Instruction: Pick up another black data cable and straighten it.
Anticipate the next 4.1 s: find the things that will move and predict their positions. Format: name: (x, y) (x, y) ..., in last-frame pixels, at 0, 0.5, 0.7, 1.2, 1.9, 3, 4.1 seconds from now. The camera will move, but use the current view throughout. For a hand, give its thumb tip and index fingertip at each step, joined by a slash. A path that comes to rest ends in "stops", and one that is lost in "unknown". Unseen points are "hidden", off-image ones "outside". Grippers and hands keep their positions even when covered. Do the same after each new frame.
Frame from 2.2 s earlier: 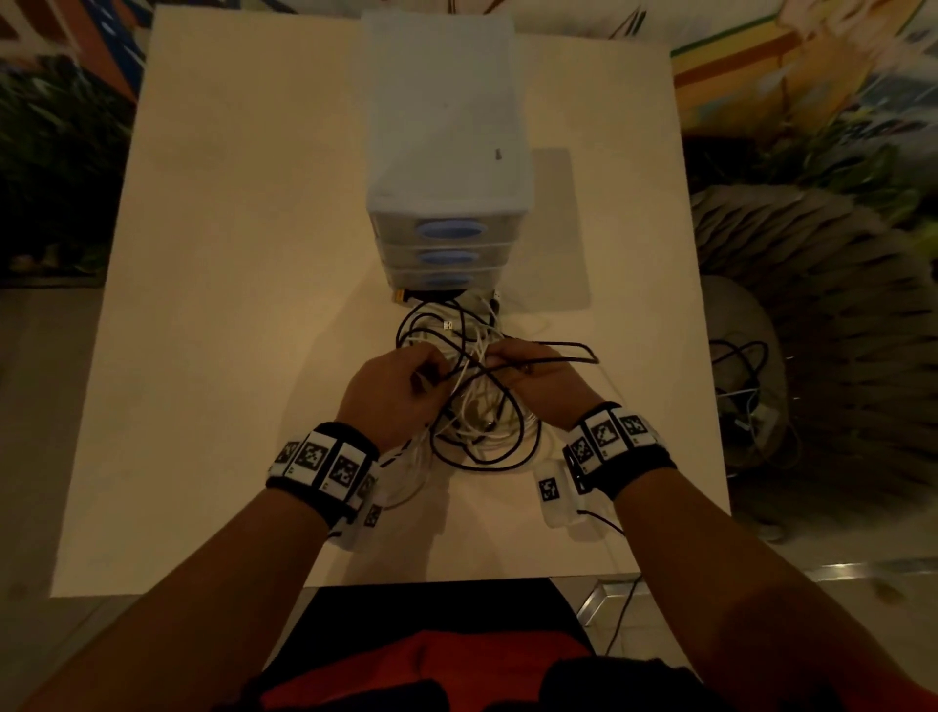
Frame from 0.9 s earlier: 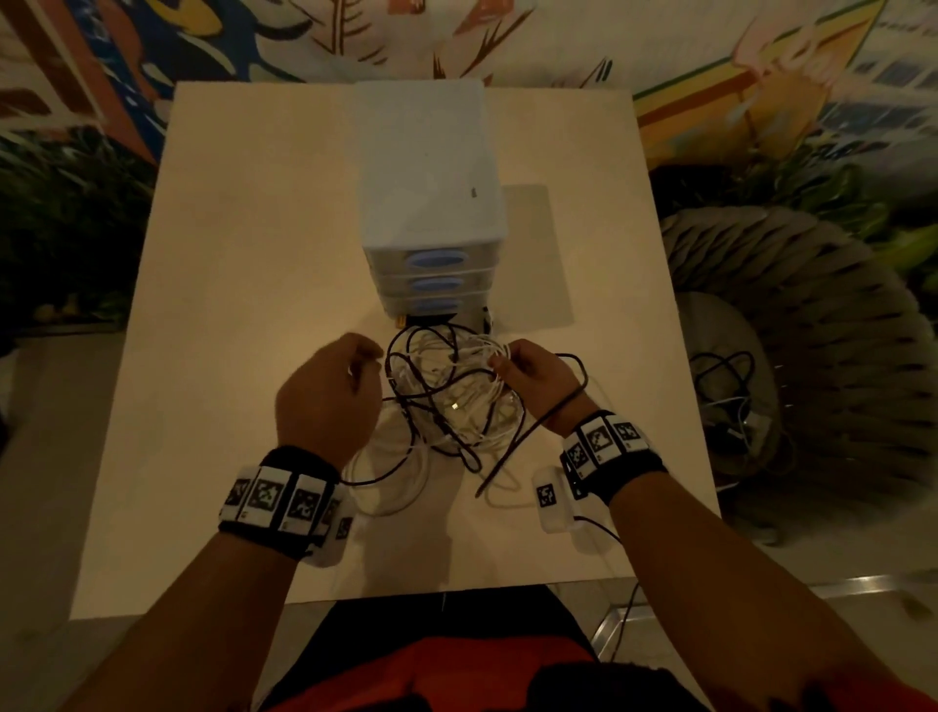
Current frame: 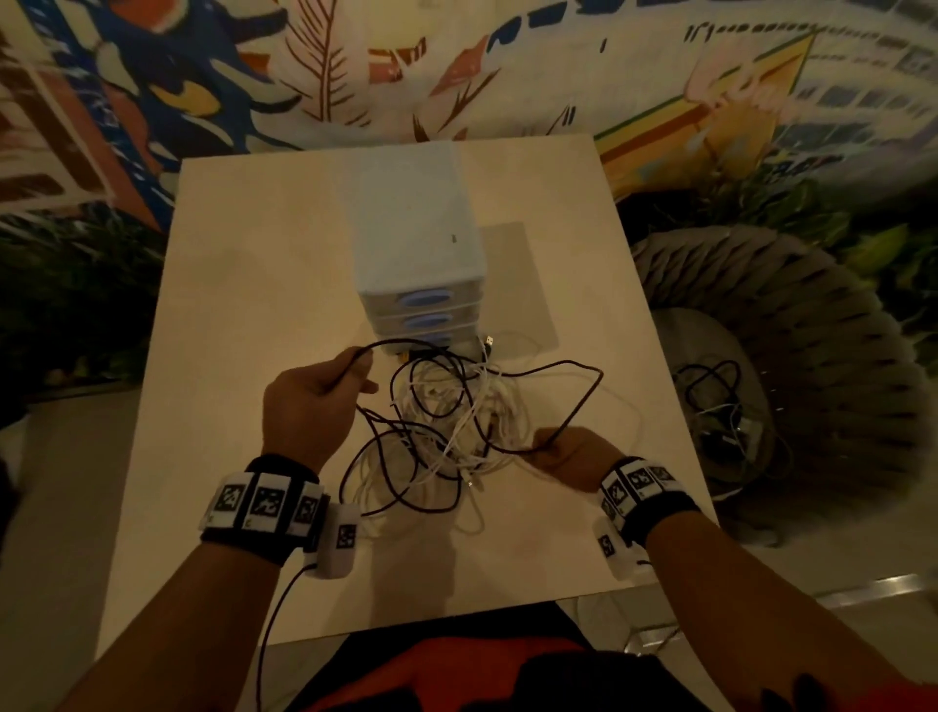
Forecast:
black cable with gold plug: (454, 364) (418, 360) (417, 355) (420, 364) (438, 254) (341, 296) (414, 298)
left hand: (362, 353)/(372, 359) (382, 362)/(388, 347) (361, 363)/(367, 347) (418, 359)/(419, 357) (345, 306)/(366, 326) (371, 291)/(383, 317) (467, 363)/(463, 370)
right hand: (524, 454)/(536, 464) (467, 428)/(472, 405) (440, 387)/(439, 385) (426, 352)/(420, 349) (456, 362)/(453, 347) (467, 367)/(471, 371) (477, 394)/(478, 391)

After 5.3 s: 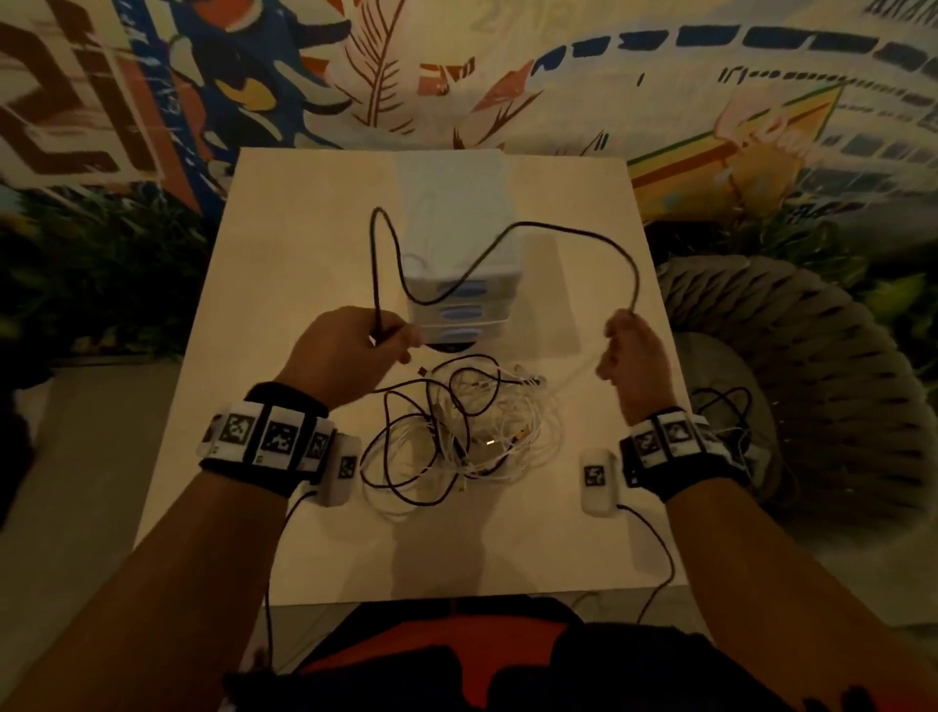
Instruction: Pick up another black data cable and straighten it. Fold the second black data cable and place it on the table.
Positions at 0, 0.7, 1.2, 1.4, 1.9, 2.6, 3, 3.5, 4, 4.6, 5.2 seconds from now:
black cable with gold plug: (476, 264) (394, 269) (441, 347) (445, 345) (472, 348) (410, 361) (389, 377) (448, 297) (452, 293) (490, 294) (451, 294)
left hand: (411, 322)/(413, 349) (414, 249)/(435, 292) (428, 418)/(398, 431) (420, 429)/(413, 449) (379, 372)/(395, 404) (333, 308)/(381, 338) (304, 287)/(357, 310) (398, 321)/(400, 320) (412, 345)/(379, 320) (400, 268)/(402, 283) (416, 379)/(411, 339)
right hand: (615, 319)/(605, 333) (469, 381)/(467, 407) (526, 361)/(526, 391) (539, 353)/(525, 390) (608, 372)/(599, 378) (507, 393)/(513, 380) (403, 434)/(410, 429) (451, 349)/(440, 350) (521, 356)/(519, 363) (507, 347)/(501, 334) (451, 326)/(441, 330)

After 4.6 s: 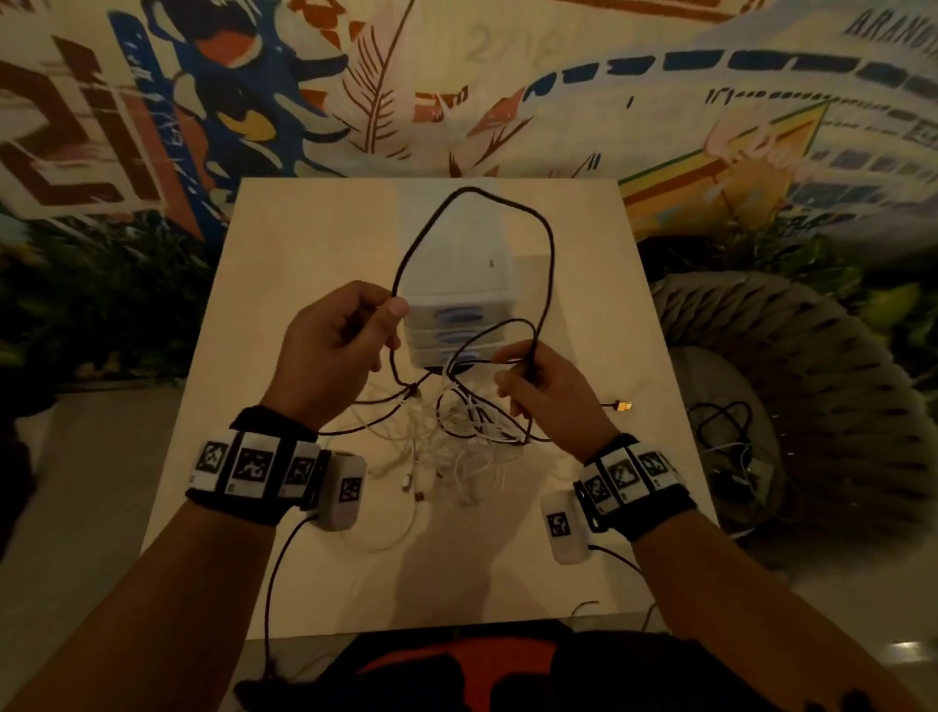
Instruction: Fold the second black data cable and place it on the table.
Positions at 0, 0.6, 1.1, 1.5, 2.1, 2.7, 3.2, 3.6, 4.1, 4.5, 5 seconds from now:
black cable with gold plug: (484, 323) (446, 323) (460, 281) (465, 312) (444, 348) (424, 336) (400, 420) (351, 352) (368, 319) (425, 293) (354, 282)
left hand: (395, 301)/(398, 315) (413, 406)/(408, 366) (341, 317)/(357, 337) (499, 419)/(467, 372) (383, 392)/(379, 391) (350, 389)/(342, 387) (323, 376)/(314, 375) (310, 307)/(295, 301) (382, 331)/(307, 306) (427, 322)/(400, 340) (375, 274)/(361, 301)
right hand: (502, 373)/(497, 361) (447, 354)/(438, 358) (517, 349)/(502, 363) (461, 363)/(454, 367) (528, 440)/(528, 443) (619, 346)/(606, 365) (644, 370)/(628, 391) (566, 376)/(581, 336) (424, 382)/(427, 411) (397, 396)/(416, 404) (451, 366)/(445, 384)

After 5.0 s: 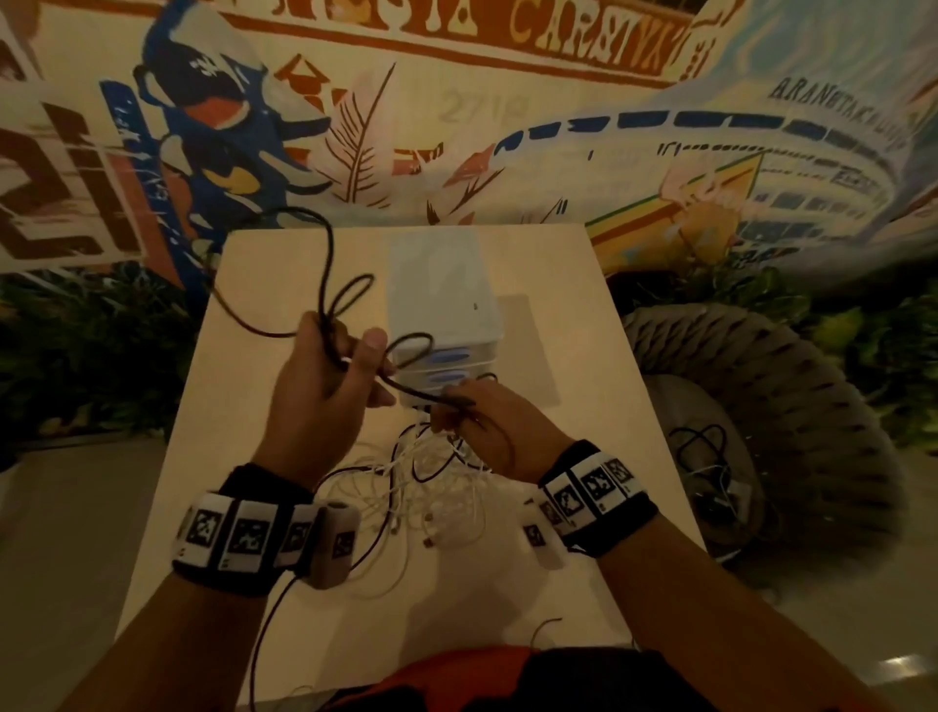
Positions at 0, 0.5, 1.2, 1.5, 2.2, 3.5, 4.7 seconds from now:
black cable with gold plug: (352, 330) (388, 310) (413, 325) (419, 331) (382, 350) (289, 294) (506, 602)
left hand: (375, 324)/(361, 348) (396, 334)/(360, 337) (450, 386)/(410, 373) (427, 360)/(386, 363) (375, 364)/(367, 364) (242, 297)/(216, 290) outside/(458, 700)
right hand: (444, 405)/(438, 423) (438, 414)/(441, 433) (427, 430)/(433, 440) (443, 430)/(443, 429) (449, 383)/(441, 389) (525, 361)/(514, 397) (549, 546)/(532, 530)

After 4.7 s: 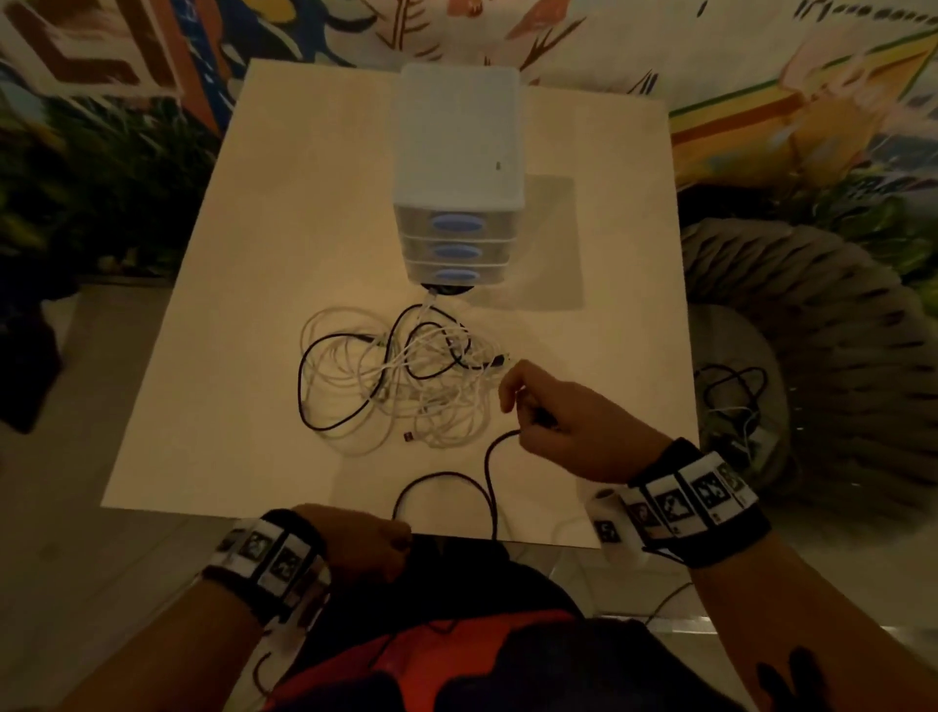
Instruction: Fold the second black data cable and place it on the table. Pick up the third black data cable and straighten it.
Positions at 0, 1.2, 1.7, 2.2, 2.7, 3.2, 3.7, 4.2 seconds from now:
black cable with gold plug: (469, 482) (402, 334) (379, 403) (347, 401) (311, 394) (359, 399) (382, 416) (375, 411)
black cable with green plug: (390, 352) (390, 352) (390, 352) (390, 352) (368, 325) (413, 325) (445, 311) (438, 318)
left hand: (399, 569)/(412, 556) (385, 237)/(422, 255) (268, 187)/(296, 196) (346, 258)/(381, 298) (306, 280)/(339, 297) (421, 306)/(434, 310) (460, 320)/(452, 325) (445, 309)/(442, 308)
right hand: (520, 436)/(504, 416) (401, 380)/(391, 366) (498, 543)/(502, 564) (524, 369)/(525, 345) (510, 350)/(512, 345) (511, 335)/(512, 331) (504, 335)/(509, 333) (487, 354)/(480, 306)

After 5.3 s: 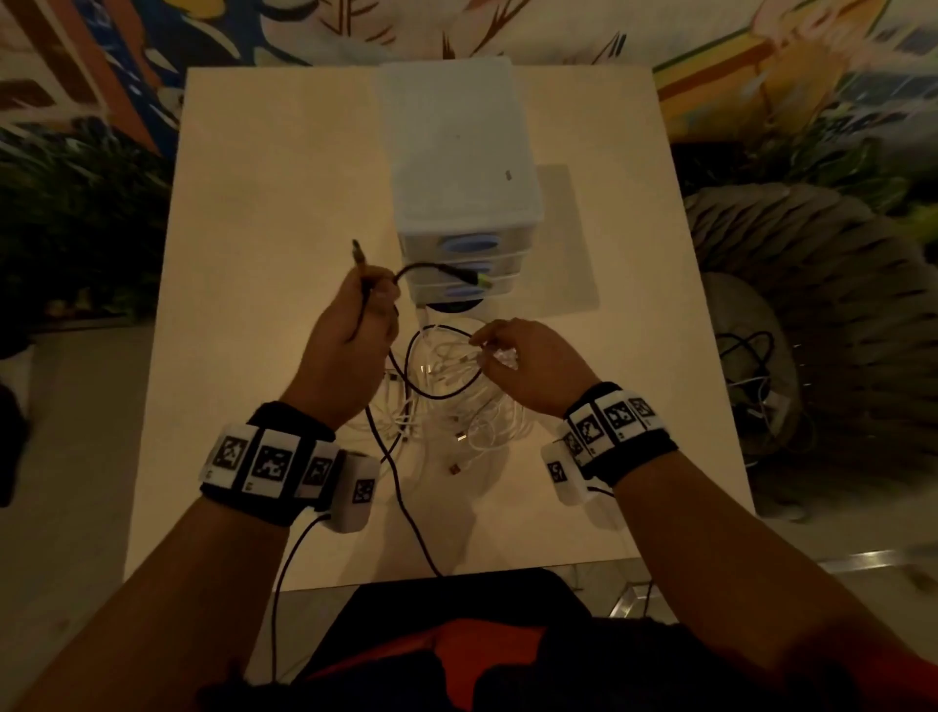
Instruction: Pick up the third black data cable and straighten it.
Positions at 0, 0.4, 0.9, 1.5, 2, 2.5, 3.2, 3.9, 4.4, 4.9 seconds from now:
black cable with gold plug: (378, 437) (378, 439) (347, 470) (343, 519) (352, 509) (374, 501) (370, 508) (353, 532) (355, 553) (358, 561)
black cable with green plug: (418, 374) (404, 321) (426, 325) (420, 360) (418, 337) (424, 354) (387, 349) (422, 249) (417, 322) (417, 305)
tangle of white cables: (462, 399) (435, 401) (464, 391) (468, 396) (461, 394) (454, 401) stops
left hand: (382, 285)/(397, 292) (353, 248)/(383, 270) (403, 341)/(441, 326) (400, 385)/(399, 389) (378, 323)/(397, 287) (440, 323)/(446, 318) (404, 285)/(417, 286) (392, 326)/(387, 337) (401, 295)/(410, 284) (420, 326)/(424, 345)
right hand: (481, 361)/(471, 350) (433, 388)/(434, 363) (494, 312)/(493, 302) (475, 345)/(489, 308) (475, 336)/(482, 322) (472, 340)/(465, 324) (434, 326)/(436, 326) (494, 206)/(473, 237) (396, 336)/(396, 327) (431, 211)/(415, 241)

